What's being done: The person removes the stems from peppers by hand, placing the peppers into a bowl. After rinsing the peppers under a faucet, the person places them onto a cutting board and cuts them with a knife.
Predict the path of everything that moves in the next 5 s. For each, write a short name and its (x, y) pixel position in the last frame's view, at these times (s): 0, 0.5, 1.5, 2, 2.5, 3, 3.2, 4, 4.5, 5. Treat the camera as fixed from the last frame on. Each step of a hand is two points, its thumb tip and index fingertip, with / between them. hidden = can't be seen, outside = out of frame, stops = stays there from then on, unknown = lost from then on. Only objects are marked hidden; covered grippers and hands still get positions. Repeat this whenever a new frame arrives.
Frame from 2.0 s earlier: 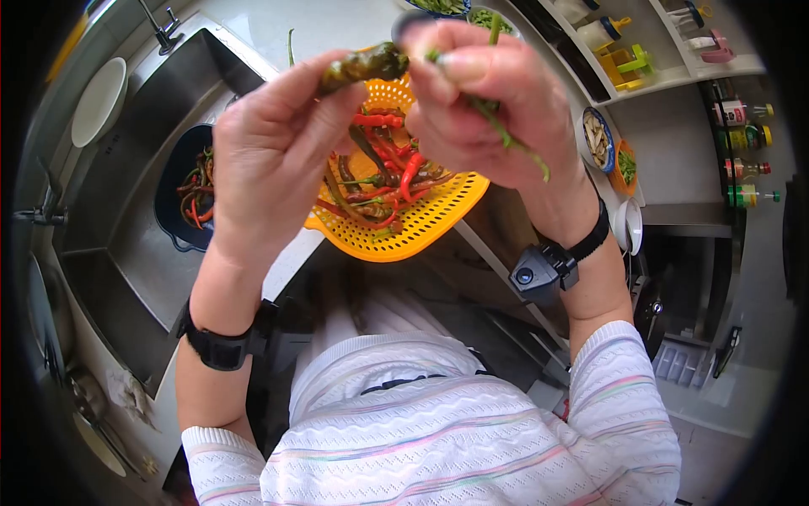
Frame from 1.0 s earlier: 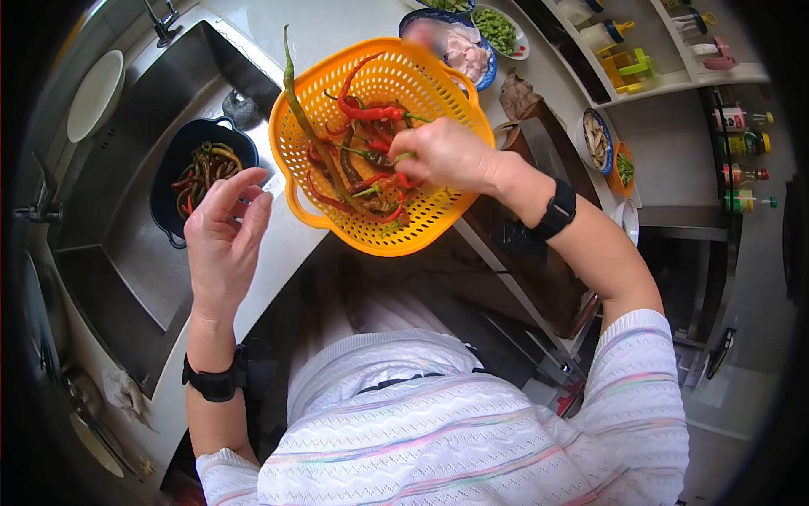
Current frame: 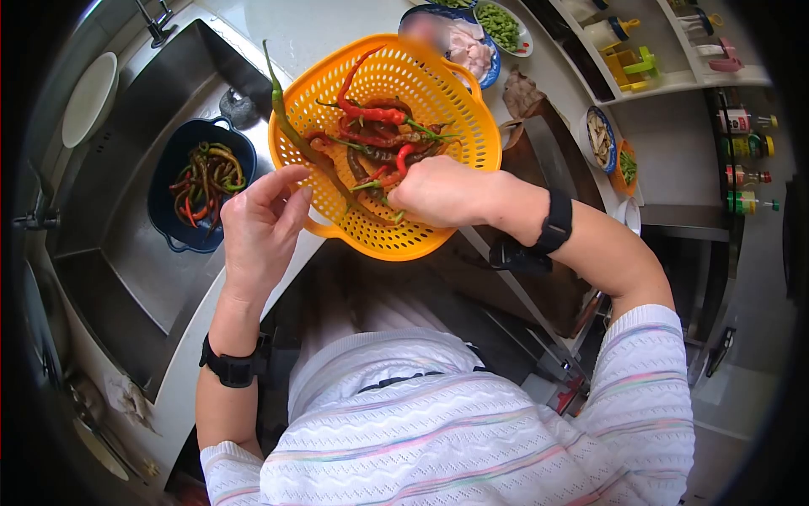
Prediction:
short green-brown pepper: (396, 210) (456, 185) (380, 212) hidden hidden hidden hidden hidden hidden hidden
long green-brown pepper with red tip: (311, 154) (311, 154) (311, 154) (311, 154) (312, 119) (196, 188) (223, 226) (335, 278) (327, 280) (316, 283)
bunch of green pepper stems: (397, 215) (482, 160) (450, 210) (499, 221) (505, 226) (522, 213) (504, 218) (423, 297) (425, 314) (398, 324)
left hand: (305, 192)/(303, 175) (324, 193)/(326, 175) (377, 235)/(380, 198) (156, 169)/(142, 139) (293, 83)/(281, 82) (145, 130)/(165, 89) (235, 246)/(243, 217) (323, 295)/(342, 280) (316, 302)/(329, 283) (289, 297)/(313, 278)
right hand: (417, 213)/(412, 207) (451, 169)/(458, 177) (415, 223)/(414, 229) (492, 225)/(484, 240) (508, 214)/(497, 230) (505, 197)/(486, 199) (467, 205)/(442, 222) (388, 321)/(392, 313) (382, 340)/(390, 331) (363, 364)/(389, 357)

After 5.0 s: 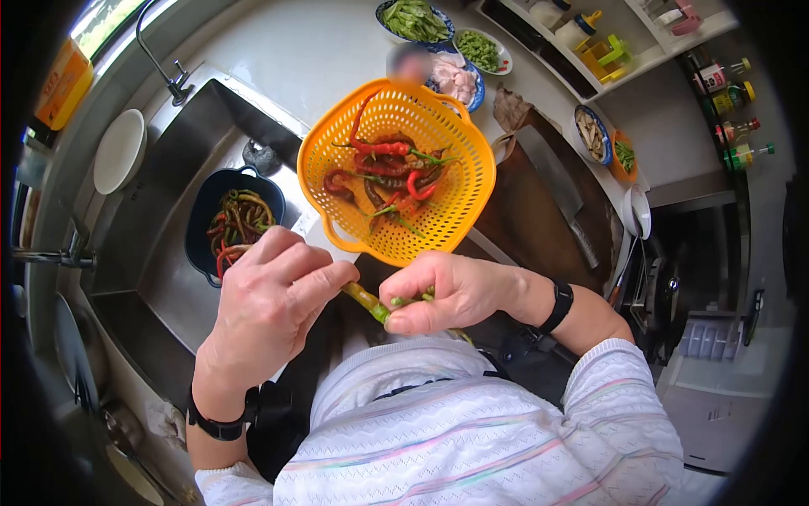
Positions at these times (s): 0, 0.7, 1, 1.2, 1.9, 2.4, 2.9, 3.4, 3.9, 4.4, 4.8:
long green-brown pepper with red tip: (350, 288) (249, 199) stops
orange-green pepper: hidden hidden hidden hidden hidden hidden hidden hidden (435, 158) (450, 152) (402, 262)
long curved red pepper: (367, 148) (365, 147) (350, 217) (349, 206) stops
tapered orange-red pepper: hidden hidden hidden hidden (401, 149) (391, 159) (418, 165) (386, 190) stops
bunch of green pepper stems: (417, 299) (398, 132) (393, 220) (401, 165) (443, 100) (439, 122) (461, 128) (452, 157) (401, 128) (489, 112) (447, 224)
left hand: (331, 286)/(349, 265) (315, 229)/(310, 221) (334, 221)/(330, 205) (334, 218)/(329, 202) (336, 220)/(331, 204) (337, 220)/(324, 203) (348, 223)/(334, 201) (346, 225)/(333, 205) (341, 218)/(329, 204) (301, 224)/(294, 210) (405, 268)/(412, 244)
right hand: (391, 331)/(414, 330) (401, 144)/(396, 136) (407, 225)/(392, 224) (404, 172)/(391, 165) (420, 111)/(425, 118) (417, 116)/(408, 124) (441, 120)/(431, 129) (442, 166)/(436, 162) (406, 137)/(409, 132) (466, 115)/(454, 121) (419, 237)/(412, 228)

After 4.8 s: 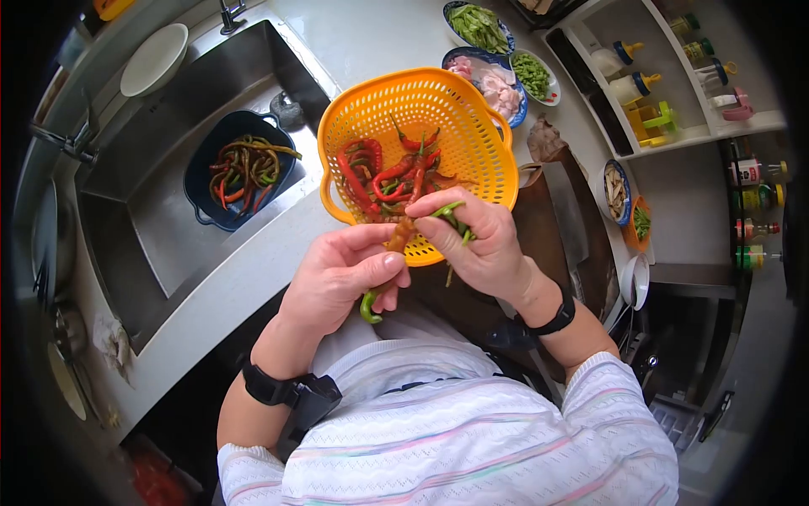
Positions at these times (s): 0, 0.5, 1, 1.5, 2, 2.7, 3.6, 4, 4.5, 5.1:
yellow plastic colander: (417, 164) (417, 164) (417, 164) (400, 189) (235, 426) (256, 377) (176, 419) (102, 363) (100, 410) (105, 415)
orange-green pepper: (394, 248) (387, 296) hidden hidden hidden hidden hidden hidden hidden hidden
bunch of green pepper stems: (454, 221) (439, 282) (508, 260) (528, 266) (309, 372) (139, 384) hidden hidden hidden hidden
left hand: (395, 255)/(410, 233) (379, 310)/(390, 292) (289, 191)/(279, 161) (343, 274)/(340, 239) (263, 475)/(243, 456) (298, 402)/(285, 397) (221, 448)/(208, 443) (132, 386)/(126, 380) (127, 440)/(127, 438) (104, 369)/(91, 357)
right hand: (421, 225)/(417, 214) (415, 293)/(419, 291) (498, 249)/(502, 262) (525, 247)/(521, 267) (295, 359)/(296, 373) (129, 393)/(137, 395) (135, 372)/(128, 371) (191, 295)/(195, 297) (246, 353)/(246, 353) (282, 127)/(291, 120)

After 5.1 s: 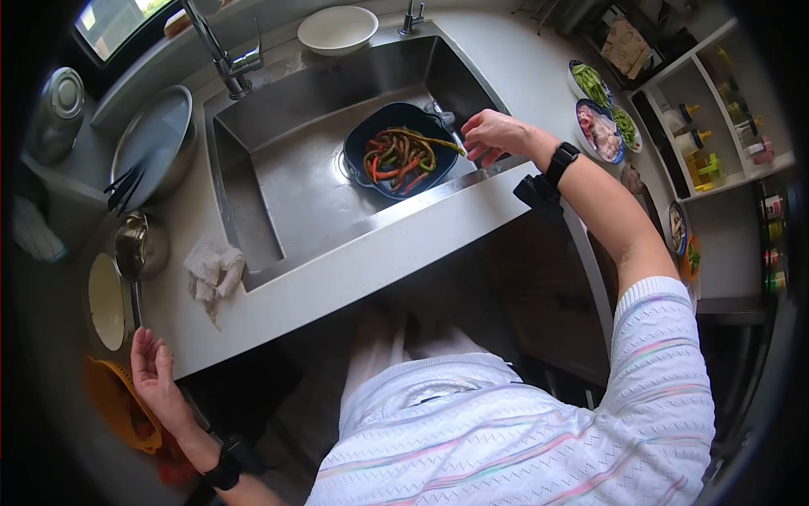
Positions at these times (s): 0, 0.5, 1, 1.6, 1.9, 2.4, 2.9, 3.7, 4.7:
dark blue two-handled bowl: (399, 151) (369, 143) (301, 131) (292, 164) (301, 183) (312, 186) (321, 189) (322, 183) (340, 184)
left hand: (159, 349)/(142, 328) (190, 216)/(182, 193) (287, 196)/(285, 172) (308, 233)/(309, 217) (294, 221)/(292, 203) (283, 233)/(281, 211) (279, 230)/(278, 212) stops
right hand: (465, 138)/(463, 136) (426, 142)/(426, 148) (272, 47)/(253, 44) (275, 145)/(263, 143) (299, 170)/(288, 159) (309, 191)/(293, 183) (313, 206)/(293, 183) (314, 190)/(299, 186) (252, 66)/(257, 64)

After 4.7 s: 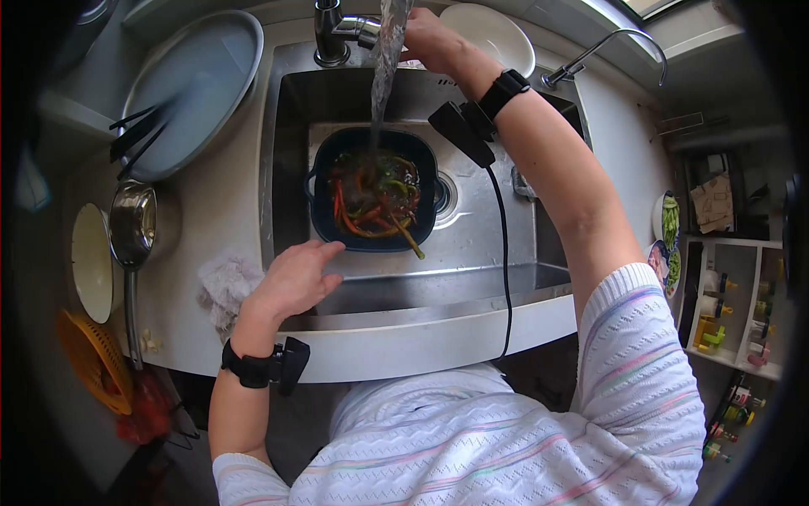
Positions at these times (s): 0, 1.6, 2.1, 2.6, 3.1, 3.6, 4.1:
chrome faucet lever: (394, 30) (321, 16) stops
left hand: (335, 278)/(339, 246) (362, 242)/(361, 228) (629, 348)/(626, 340) (665, 397)/(658, 400) (659, 397)/(655, 394) (533, 267)/(523, 257) (530, 271)/(519, 260)
right hand: (375, 34)/(379, 30) (615, 445)/(628, 436) (642, 434)/(636, 435) (646, 428)/(636, 441) (648, 423)/(640, 436) (638, 427)/(645, 421) (628, 422)/(636, 416)

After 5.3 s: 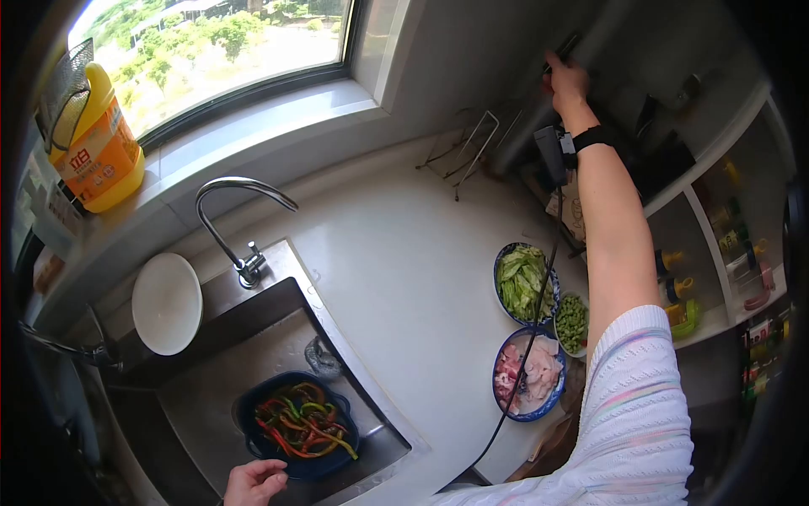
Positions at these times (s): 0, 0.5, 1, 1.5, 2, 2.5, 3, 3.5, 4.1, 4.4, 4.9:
black-handled cleaver: (560, 57) (469, 376) (354, 471) (507, 497) outside (486, 498) (449, 480) (436, 458) (555, 464) stops
left hand: (285, 477)/(284, 466) (308, 481)/(334, 479) outside outside outside outside outside outside outside outside outside
right hand: (543, 51)/(547, 57) (489, 465)/(465, 484) outside outside outside outside outside outside (557, 500)/(571, 490) (585, 498)/(595, 489) (611, 492)/(613, 491)

